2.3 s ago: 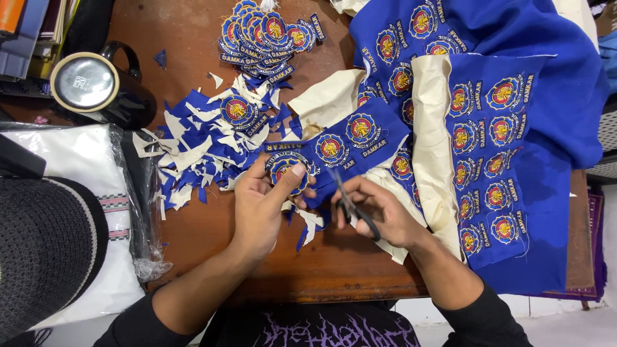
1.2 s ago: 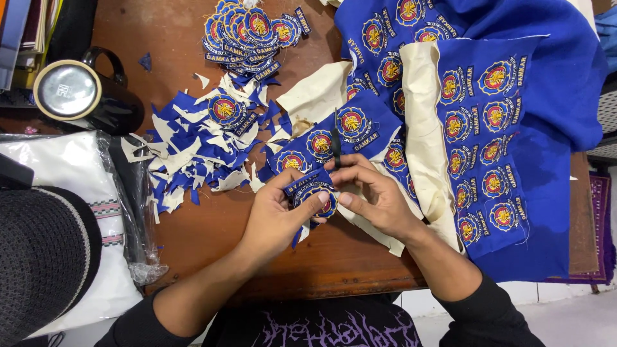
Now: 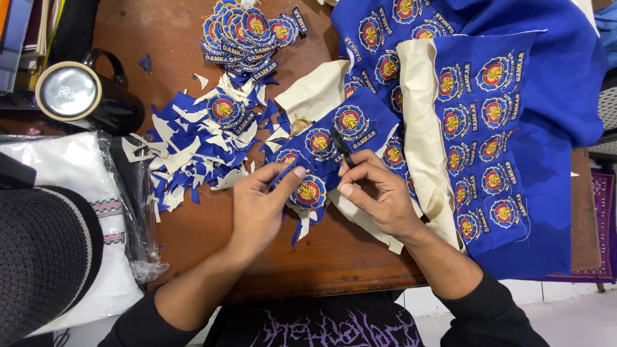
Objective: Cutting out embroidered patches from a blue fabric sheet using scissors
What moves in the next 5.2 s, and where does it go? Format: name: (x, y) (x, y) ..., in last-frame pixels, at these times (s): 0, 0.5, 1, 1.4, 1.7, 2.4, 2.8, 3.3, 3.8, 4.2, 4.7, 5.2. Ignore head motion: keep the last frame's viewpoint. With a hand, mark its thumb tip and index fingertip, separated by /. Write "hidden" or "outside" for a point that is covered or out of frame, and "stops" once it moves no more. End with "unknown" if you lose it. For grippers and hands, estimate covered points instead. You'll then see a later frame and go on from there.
black-handled scissors: (340, 146) (337, 147) (333, 151) (333, 153) (334, 168) (332, 173) (342, 176) (341, 177) (335, 179) (337, 180) (337, 179) (359, 170)
round embroidered patch with DAMKAR label: (302, 188) (307, 193) (312, 195) (309, 194) (302, 187) (299, 187) (293, 187) (283, 187) (290, 189) stops
left hand: (306, 170)/(311, 173) (312, 174)/(314, 179) (316, 186)/(317, 190) (314, 180)/(315, 188) (304, 168)/(306, 176) (298, 169)/(299, 177) (292, 170)/(293, 176) (282, 165)/(285, 170) (288, 169)/(291, 174) (295, 169)/(296, 177) (295, 170)/(298, 178) (295, 168)/(301, 173)
right hand: (342, 187)/(342, 187) (345, 179)/(335, 181) (333, 190)/(333, 187) (342, 180)/(337, 179) (347, 171)/(333, 147) (336, 189)/(336, 166) (335, 203)/(340, 155) (343, 187)/(339, 159) (340, 188)/(332, 164) (342, 186)/(332, 167) (343, 185)/(333, 166) (353, 173)/(357, 149)

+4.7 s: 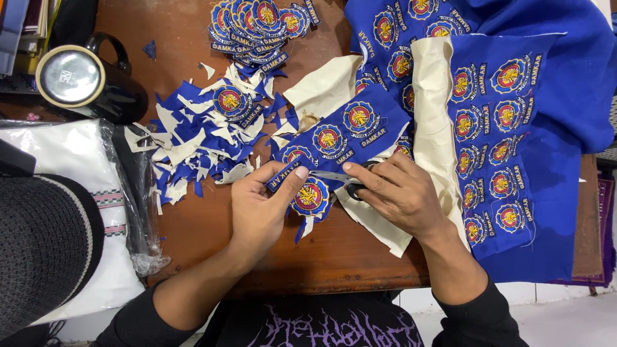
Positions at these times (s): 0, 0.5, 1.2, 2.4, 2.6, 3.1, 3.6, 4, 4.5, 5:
black-handled scissors: (347, 179) (370, 171) (344, 201) (341, 200) stops
left hand: (305, 169)/(307, 177) (305, 167)/(310, 172) (317, 181)/(316, 177) (318, 183)/(317, 179) (319, 183)/(318, 179) (318, 181)/(317, 179) (321, 181)/(320, 178) (320, 180)/(318, 172) (313, 181)/(310, 175) (313, 179)/(309, 174)
right hand: (353, 185)/(345, 166) (363, 173)/(369, 150) (349, 227)/(333, 194) (346, 223)/(331, 197) (348, 222)/(332, 196) (345, 223)/(332, 198) (344, 224)/(333, 198) (346, 224)/(335, 197) (343, 219)/(333, 197) (344, 222)/(331, 201)

